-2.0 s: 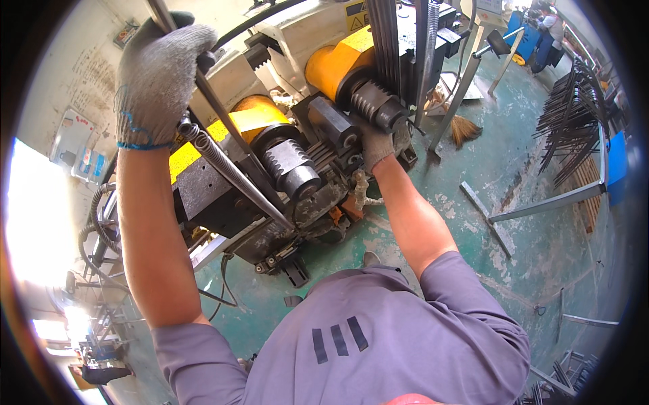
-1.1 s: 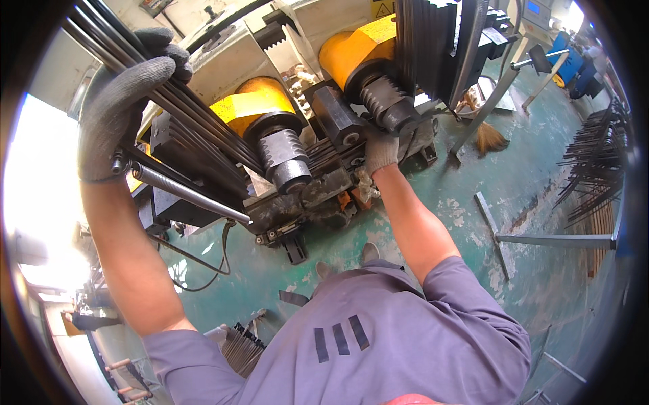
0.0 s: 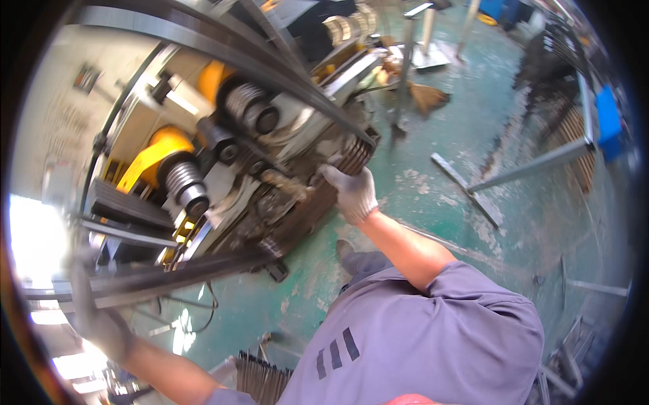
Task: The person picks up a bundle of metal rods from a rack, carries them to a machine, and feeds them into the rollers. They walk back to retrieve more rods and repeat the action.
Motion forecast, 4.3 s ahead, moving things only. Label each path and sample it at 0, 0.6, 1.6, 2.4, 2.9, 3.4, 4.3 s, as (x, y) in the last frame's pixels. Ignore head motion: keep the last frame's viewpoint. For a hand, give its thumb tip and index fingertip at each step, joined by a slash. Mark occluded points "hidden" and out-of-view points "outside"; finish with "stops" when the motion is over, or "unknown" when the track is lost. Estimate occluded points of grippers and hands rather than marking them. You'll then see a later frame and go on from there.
bundle of dark metal rods: (312, 211) (558, 223) (574, 97) hidden hidden hidden hidden
left hand: (79, 271)/(84, 252) (426, 237)/(431, 225) (431, 268)/(426, 262) outside outside outside outside
right hand: (331, 167)/(331, 163) (592, 155)/(595, 156) (571, 93)/(572, 87) (320, 324)/(311, 317) (263, 368)/(246, 362) (267, 369)/(262, 363) (264, 394)/(268, 389)

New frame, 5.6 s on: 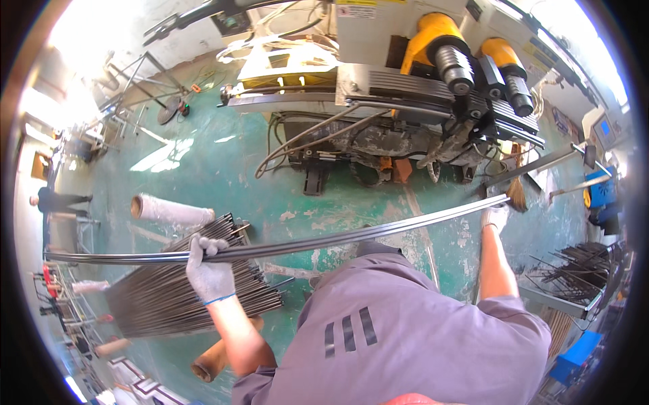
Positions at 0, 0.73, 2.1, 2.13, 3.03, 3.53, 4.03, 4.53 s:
bundle of dark metal rods: (304, 244) (387, 141) (422, 101) (423, 102) (405, 108) (388, 92) (349, 104) (340, 96)
left hand: (194, 238)/(198, 235) (219, 125)/(223, 119) (290, 75)/(304, 77) (287, 76)/(301, 77) (269, 81)/(277, 81) (306, 79)/(320, 79) (172, 109)/(183, 103) (175, 105)/(184, 102)
right hand: (485, 202)/(482, 198) (490, 153)/(488, 149) (453, 117)/(449, 113) (452, 119)/(449, 115) (470, 160)/(458, 165) (441, 155)/(433, 164) (430, 224)/(428, 233) (420, 230)/(418, 236)

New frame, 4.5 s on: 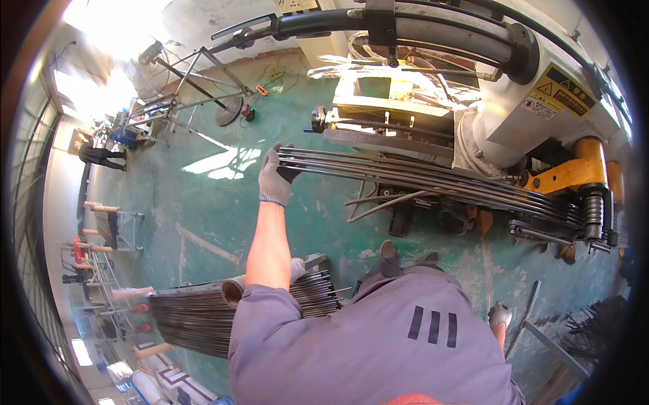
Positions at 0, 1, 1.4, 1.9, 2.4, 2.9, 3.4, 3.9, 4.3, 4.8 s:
bundle of dark metal rods: (487, 189) (532, 211) (527, 237) (534, 218) (540, 205) (585, 215) (595, 225) (601, 230) (597, 226) (594, 224)
left hand: (270, 150)/(280, 143) (256, 162)/(275, 151) (413, 209)/(417, 197) (463, 204)/(464, 197) (429, 189)/(436, 181) (466, 187)/(477, 175) (596, 79)/(562, 57) unknown
right hand: (499, 300)/(496, 305) (492, 273)/(491, 277) (511, 273)/(512, 272) (517, 272)/(514, 276) (536, 278)/(533, 277) (585, 231)/(584, 225) (594, 215)/(589, 207) (599, 206)/(598, 200) (594, 202)/(594, 197) (590, 199)/(592, 195)

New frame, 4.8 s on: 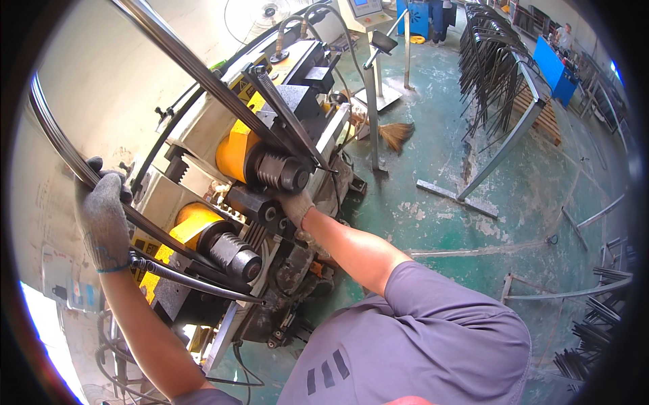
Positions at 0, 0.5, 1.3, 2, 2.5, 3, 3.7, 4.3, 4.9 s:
bundle of dark metal rods: (257, 237) (257, 236) (260, 240) (263, 237) (266, 236) (267, 236) (366, 235) (534, 179) (521, 74)
left hand: (111, 175)/(104, 160) (111, 172)/(107, 163) (118, 208)/(111, 188) (116, 214)/(110, 194) (121, 220)/(119, 205) (120, 223)/(117, 208) (121, 356)/(117, 338) (434, 247)/(430, 238) (472, 197)/(466, 197)
right hand: (269, 190)/(270, 181) (268, 191)/(270, 181) (272, 201)/(270, 194) (270, 200)/(270, 195) (272, 202)/(271, 199) (276, 205)/(272, 199) (364, 210)/(365, 206) (540, 115)/(544, 113) (530, 71)/(529, 75)

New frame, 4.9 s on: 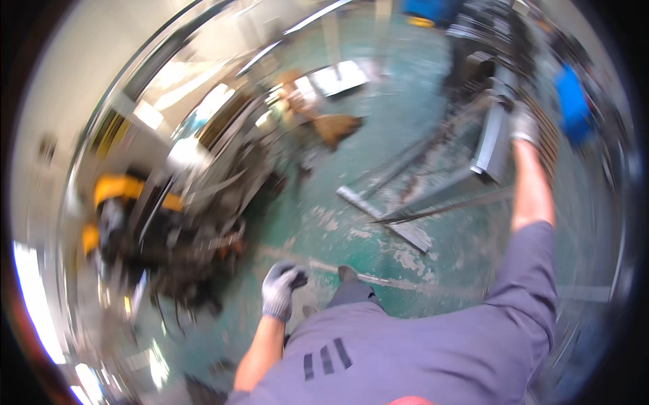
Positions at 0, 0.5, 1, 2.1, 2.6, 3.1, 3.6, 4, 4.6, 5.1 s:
bundle of dark metal rods: (502, 101) (448, 94) hidden hidden hidden hidden hidden hidden hidden hidden
bundle of dark metal rods: hidden hidden hidden hidden outside outside outside (196, 395) (149, 338) (129, 298)
left hand: (295, 271)/(295, 264) (246, 336)/(242, 331) outside outside outside outside outside outside (125, 378)/(121, 371) (114, 347)/(113, 343)
right hand: (517, 102)/(517, 106) (404, 81)/(410, 72) (216, 326)/(214, 321) (211, 390)/(211, 389) (216, 397)/(214, 391) (215, 399)/(212, 389) (221, 356)/(218, 354) (229, 280)/(226, 279) (189, 253)/(189, 252) (141, 251)/(143, 247)

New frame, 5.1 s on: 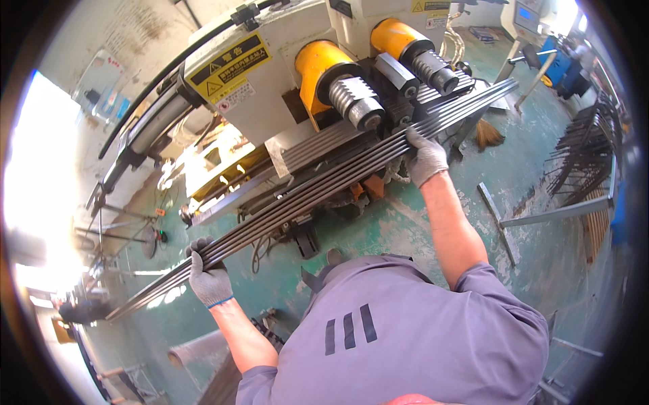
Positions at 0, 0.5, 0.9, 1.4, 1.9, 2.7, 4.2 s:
bundle of dark metal rods: (340, 177) (340, 141) (346, 142) (343, 150) (316, 156) (254, 194) (282, 182)
left hand: (192, 254)/(192, 247) (234, 196)/(236, 190) (208, 204)/(216, 196) (211, 206)/(219, 194) (246, 185)/(254, 179) (142, 274)/(147, 270) (157, 260)/(159, 252)
right hand: (411, 127)/(410, 125) (383, 128)/(383, 120) (389, 131)/(385, 133) (422, 160)/(417, 165) (409, 166)/(406, 171) (409, 234)/(411, 235) (403, 246)/(406, 250)

